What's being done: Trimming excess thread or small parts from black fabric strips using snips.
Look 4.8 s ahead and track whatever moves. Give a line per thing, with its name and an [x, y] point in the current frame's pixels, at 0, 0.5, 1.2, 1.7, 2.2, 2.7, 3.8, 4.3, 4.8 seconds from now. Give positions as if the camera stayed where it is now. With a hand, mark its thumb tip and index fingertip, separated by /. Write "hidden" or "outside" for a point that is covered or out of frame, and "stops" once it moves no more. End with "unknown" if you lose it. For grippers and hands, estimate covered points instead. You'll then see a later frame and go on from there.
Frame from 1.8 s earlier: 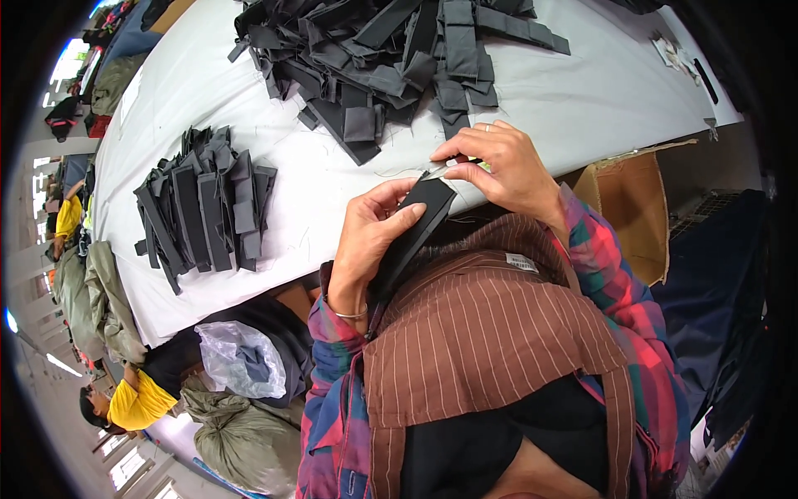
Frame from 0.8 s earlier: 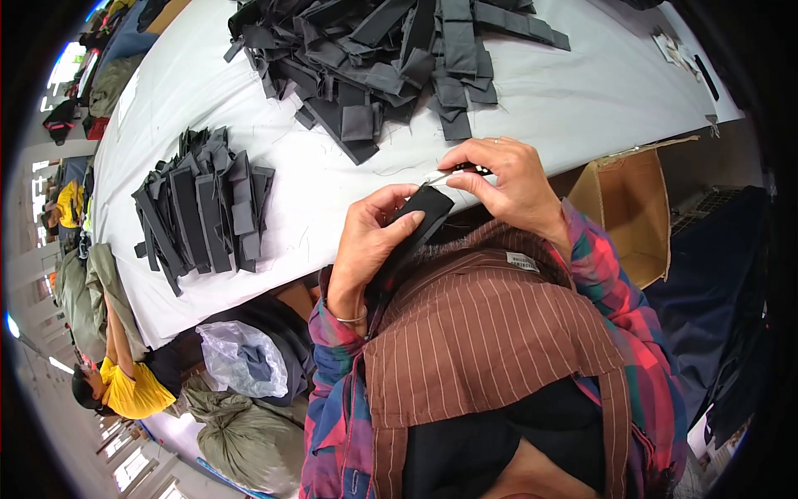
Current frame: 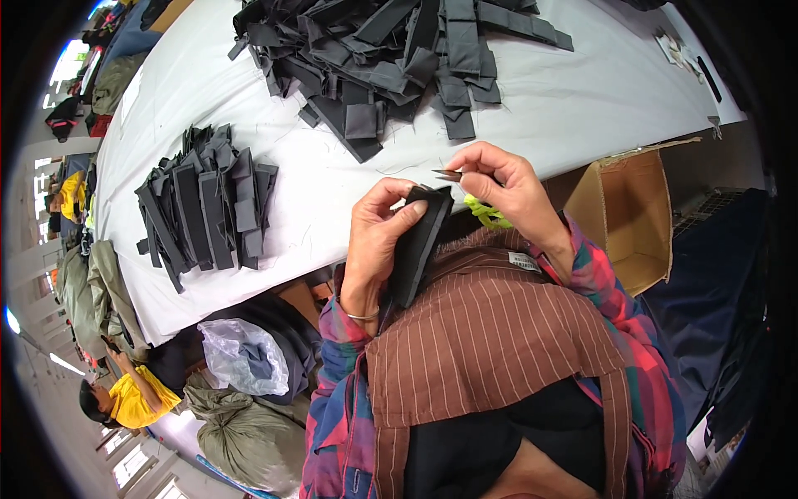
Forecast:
black fabric strip: [419, 240] [435, 224] [420, 220] [425, 225] [424, 224] [426, 225] [414, 217] [413, 225] [375, 219]
thread snips with neon cord: [459, 176] [462, 183] [444, 234] [435, 212] [436, 210] [436, 212] [453, 199] [446, 204] [437, 231]
left hand: [427, 209]/[422, 196] [432, 227]/[411, 218] [416, 222]/[400, 207] [419, 226]/[399, 200] [417, 223]/[396, 198] [421, 224]/[401, 198] [399, 218]/[389, 192] [422, 234]/[411, 200] [390, 228]/[375, 202]
right hand: [456, 187]/[450, 180] [450, 185]/[454, 178] [437, 247]/[431, 225] [442, 212]/[439, 204] [448, 210]/[445, 204] [441, 210]/[439, 204] [460, 199]/[458, 195] [445, 204]/[441, 197] [447, 237]/[444, 226]

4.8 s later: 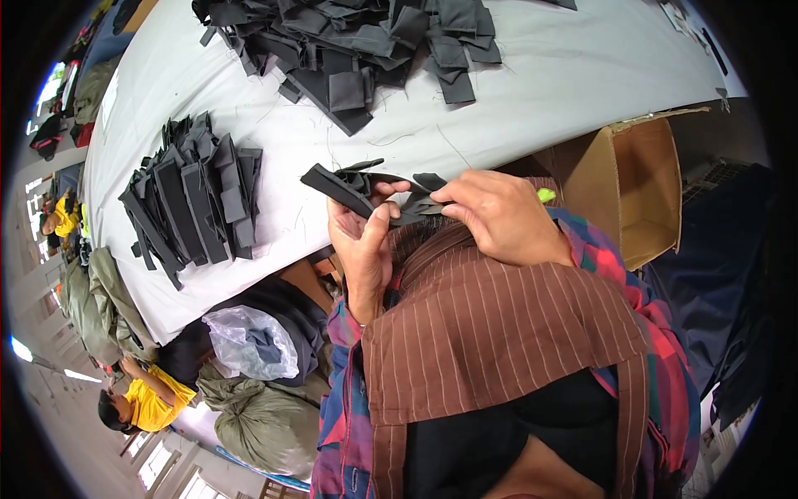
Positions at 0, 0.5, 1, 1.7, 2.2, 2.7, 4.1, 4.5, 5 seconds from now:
black fabric strip: [369, 197] [368, 195] [366, 189] [403, 213] [408, 213] [409, 212] [417, 191] stops
thread snips with neon cord: [439, 206] [425, 201] [430, 198] [462, 184] [442, 196] [439, 197] [447, 164] [445, 189] [438, 161]
left hand: [386, 206]/[368, 178] [404, 210]/[368, 173] [393, 201]/[355, 164] [359, 197]/[391, 199] [414, 212]/[404, 175] [418, 212]/[410, 174] [399, 173]/[413, 168] [398, 167]/[419, 183] [402, 174]/[419, 185]
right hand: [450, 212]/[446, 201] [432, 210]/[440, 202] [444, 201]/[444, 196] [460, 190]/[455, 177] [449, 198]/[444, 188] [449, 196]/[447, 190] [442, 159]/[422, 146] [442, 188]/[421, 176] [455, 166]/[439, 148]

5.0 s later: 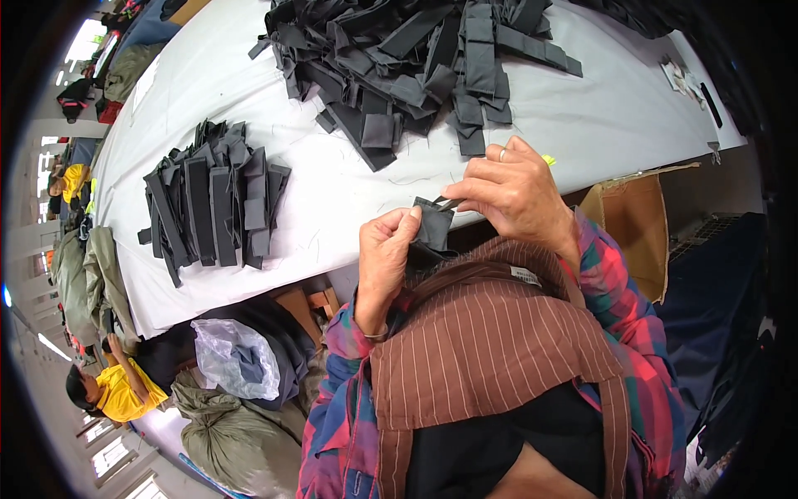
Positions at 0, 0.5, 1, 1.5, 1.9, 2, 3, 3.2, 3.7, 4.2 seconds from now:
black fabric strip: [430, 231] [430, 234] [425, 235] [440, 251] [414, 209] [415, 209] [420, 216] [425, 213] [393, 188] [413, 180]
thread snips with neon cord: [451, 201] [455, 196] [461, 205] [495, 199] [472, 228] [469, 229] [474, 227] [463, 214] [453, 248] [469, 196]
left hand: [417, 211]/[430, 222] [416, 212]/[432, 228] [404, 205]/[429, 221] [430, 245]/[428, 230] [428, 236]/[408, 234] [427, 235]/[409, 234] [426, 236]/[413, 232] [427, 240]/[418, 222] [396, 217]/[389, 204] [407, 216]/[407, 203]
right hand: [464, 208]/[454, 190] [465, 202]/[465, 191] [471, 212]/[468, 197] [485, 210]/[479, 197] [473, 233]/[468, 217] [472, 233]/[468, 219] [461, 237]/[462, 222] [446, 232]/[447, 222] [454, 249]/[441, 243] [462, 210]/[464, 192]

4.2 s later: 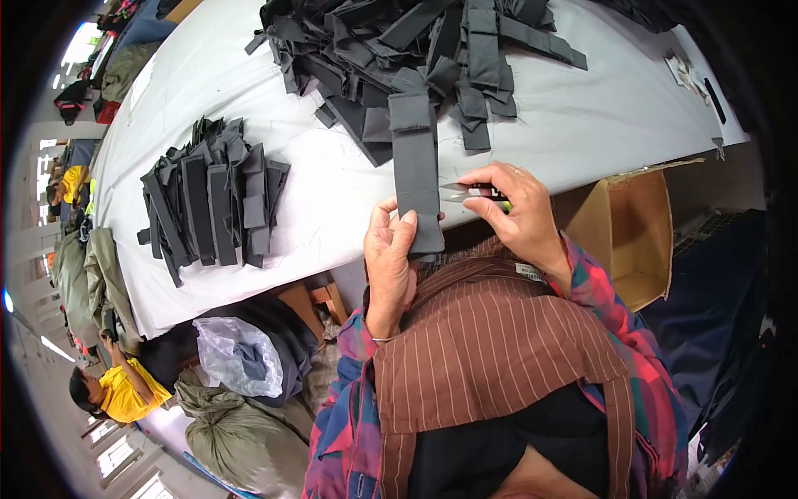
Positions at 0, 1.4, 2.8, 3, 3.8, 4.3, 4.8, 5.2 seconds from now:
black fabric strip: [416, 175] [463, 213] [425, 241] [427, 241] [433, 239] [435, 240] [419, 250] [419, 245]
thread snips with neon cord: [474, 192] [468, 129] [417, 225] [416, 227] [434, 224] [450, 171] [453, 239] [454, 223]
left hand: [410, 212]/[410, 199] [436, 216]/[426, 189] [393, 183]/[400, 171] [397, 183]/[400, 170] [412, 182]/[416, 170] [420, 201]/[416, 174] [372, 220]/[395, 193] [413, 229]/[403, 199]
right hand: [467, 206]/[469, 187] [436, 144]/[434, 145] [430, 231]/[430, 213] [429, 231]/[425, 212] [444, 222]/[444, 211] [429, 184]/[429, 175] [459, 228]/[437, 218] [451, 228]/[443, 209]

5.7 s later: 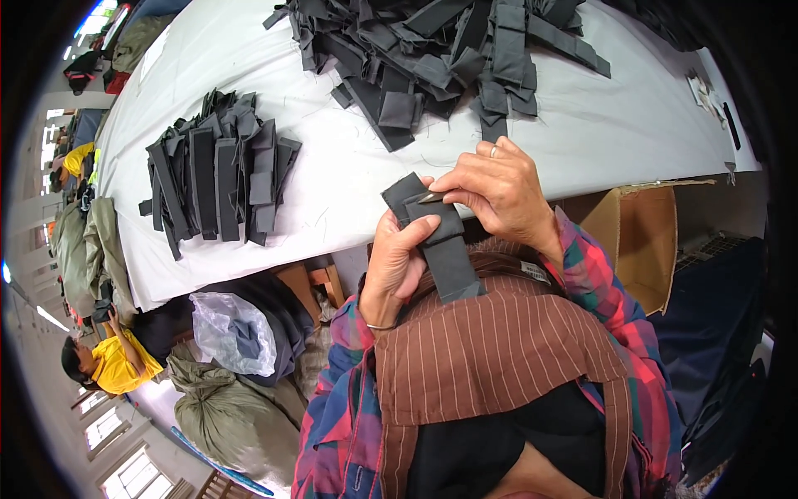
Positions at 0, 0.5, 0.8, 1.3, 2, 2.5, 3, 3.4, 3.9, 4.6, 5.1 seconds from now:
black fabric strip: [435, 235] [434, 236] [436, 236] [436, 232] [443, 228] [445, 227] [433, 202] [444, 194] [448, 210] [423, 200] [430, 201]
thread snips with neon cord: [441, 196] [464, 183] [464, 189] [476, 186] [511, 178] [494, 182] [481, 200] [481, 179] [482, 164] [517, 194] [473, 218]
left hand: [433, 218]/[428, 184] [426, 221]/[425, 182] [428, 221]/[427, 181] [405, 197]/[428, 178] [435, 218]/[423, 184] [427, 238]/[434, 226] [426, 223]/[419, 223] [430, 206]/[428, 195] [435, 202]/[428, 185] [404, 227]/[416, 209] [415, 221]/[423, 207]
right hand: [446, 200]/[444, 187] [470, 190]/[470, 173] [469, 194]/[469, 180] [463, 203]/[467, 179] [488, 183]/[492, 186] [470, 202]/[471, 201] [456, 209]/[459, 210] [455, 193]/[447, 189] [450, 178]/[448, 183] [503, 208]/[496, 183] [479, 227]/[485, 211]

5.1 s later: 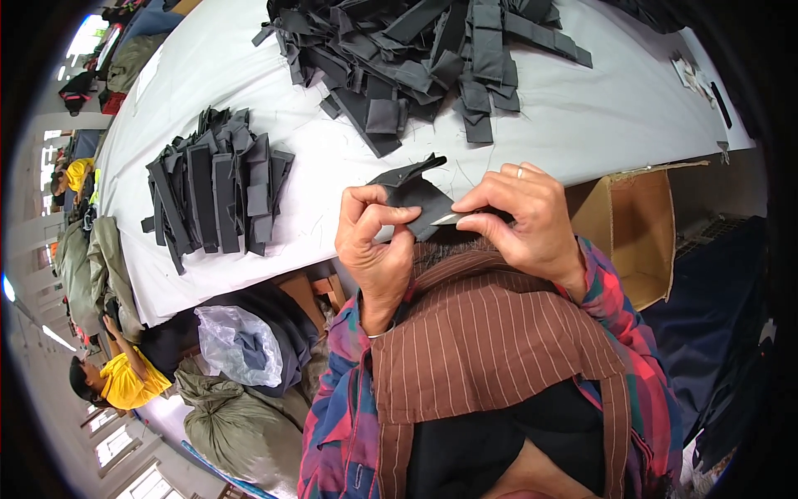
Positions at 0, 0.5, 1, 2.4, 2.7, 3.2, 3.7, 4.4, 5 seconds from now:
black fabric strip: [418, 202] [423, 202] [392, 188] [401, 188] [402, 189] [428, 198] [422, 199] [415, 204] [423, 214]
thread snips with neon cord: [459, 216] [466, 194] [467, 165] [464, 193] [471, 191] [451, 195] [446, 195] [467, 198] [461, 201]
left hand: [404, 223]/[410, 208] [412, 227]/[421, 215] [379, 220]/[384, 205] [387, 221]/[394, 208] [388, 219]/[396, 204] [416, 216]/[397, 197] [418, 211]/[417, 205] [419, 217]/[413, 188] [416, 227]/[423, 193]
right hand: [466, 224]/[470, 208] [454, 212]/[442, 188] [457, 185]/[445, 158] [464, 199]/[461, 189] [461, 200]/[458, 193] [435, 215]/[430, 207] [437, 205]/[436, 192] [453, 212]/[452, 189] [461, 210]/[464, 195]

